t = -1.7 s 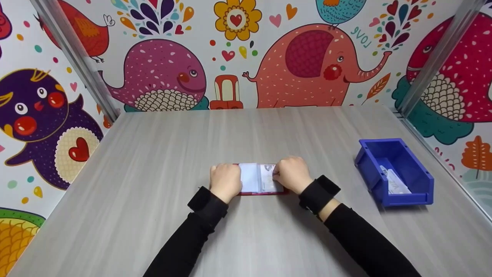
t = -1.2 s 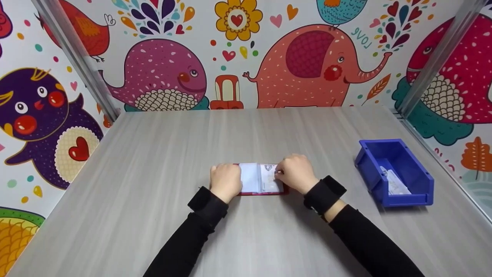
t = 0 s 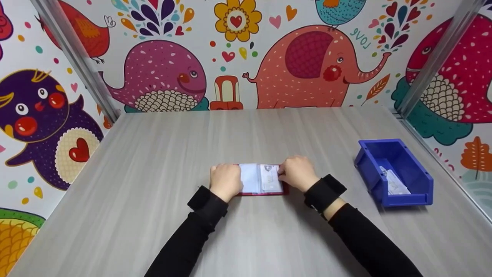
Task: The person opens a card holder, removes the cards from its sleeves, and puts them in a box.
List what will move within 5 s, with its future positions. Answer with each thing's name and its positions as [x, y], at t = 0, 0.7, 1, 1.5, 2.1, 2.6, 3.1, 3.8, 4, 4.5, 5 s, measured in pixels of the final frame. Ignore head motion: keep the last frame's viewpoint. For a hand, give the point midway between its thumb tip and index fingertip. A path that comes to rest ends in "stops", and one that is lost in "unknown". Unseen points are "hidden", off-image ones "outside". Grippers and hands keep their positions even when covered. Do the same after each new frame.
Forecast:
left hand: [236, 184] [253, 185] [256, 188] [256, 188] [257, 189] [257, 189] [262, 188] [262, 186] [261, 188] [255, 188] [250, 189]

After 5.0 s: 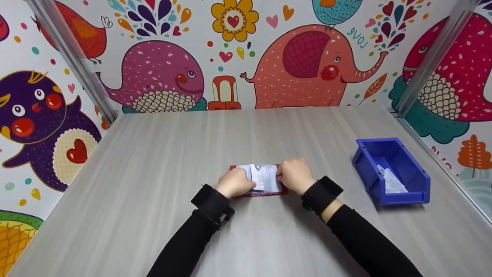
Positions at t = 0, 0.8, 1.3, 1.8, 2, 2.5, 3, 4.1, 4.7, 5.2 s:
white VIP card: [260, 178] [256, 176] [253, 176] [253, 168] [256, 167] [260, 166] [260, 167] [270, 159] [320, 140] [361, 142]
left hand: [248, 188] [243, 187] [238, 186] [239, 181] [242, 180] [246, 180] [247, 182] [239, 183] [235, 188] [234, 189]
right hand: [277, 181] [277, 182] [278, 182] [274, 176] [271, 177] [269, 182] [269, 180] [282, 171] [332, 150] [373, 152]

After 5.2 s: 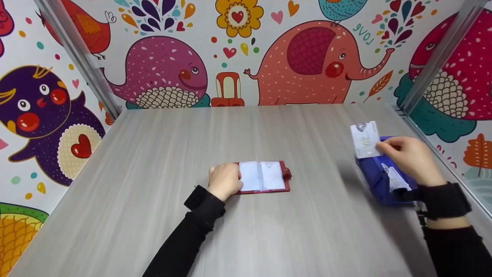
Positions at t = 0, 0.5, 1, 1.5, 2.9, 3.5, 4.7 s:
white VIP card: [366, 139] [398, 143] [403, 154] [394, 174] stops
right hand: [377, 150] [412, 155] [419, 164] [415, 161] [335, 158] [299, 165] [277, 169]

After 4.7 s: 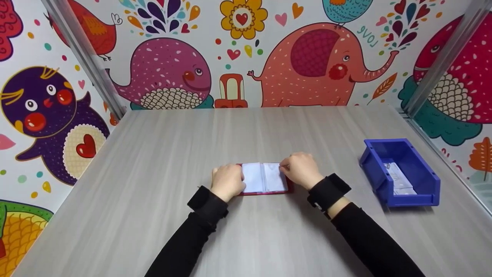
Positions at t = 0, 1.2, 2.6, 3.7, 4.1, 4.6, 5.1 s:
left hand: [242, 186] [242, 187] [241, 187] [268, 186] [270, 189] [265, 185] [264, 184]
right hand: [280, 170] [284, 175] [277, 180] stops

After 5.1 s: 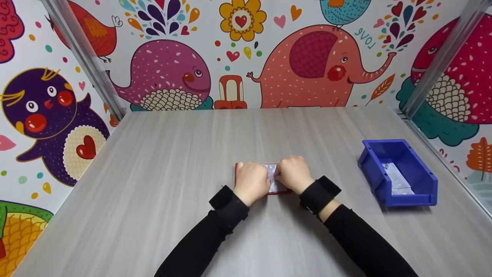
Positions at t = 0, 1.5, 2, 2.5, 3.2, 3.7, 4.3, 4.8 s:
left hand: [263, 184] [243, 182] [240, 185] stops
right hand: [276, 181] [278, 180] [278, 180] [277, 180] [277, 180] [277, 180] [283, 174] [283, 177]

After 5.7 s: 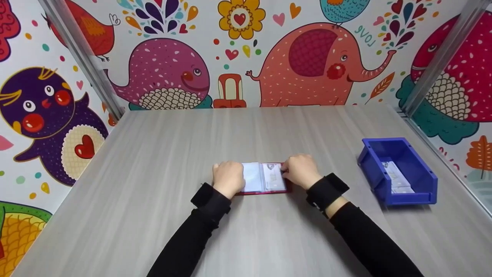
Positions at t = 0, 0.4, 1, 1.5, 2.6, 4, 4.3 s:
white VIP card: [272, 176] [272, 176] [272, 176] [273, 176] [270, 176] [255, 174] [253, 170]
left hand: [238, 182] [248, 180] [258, 185] [259, 185] [258, 185] [241, 185] [240, 183]

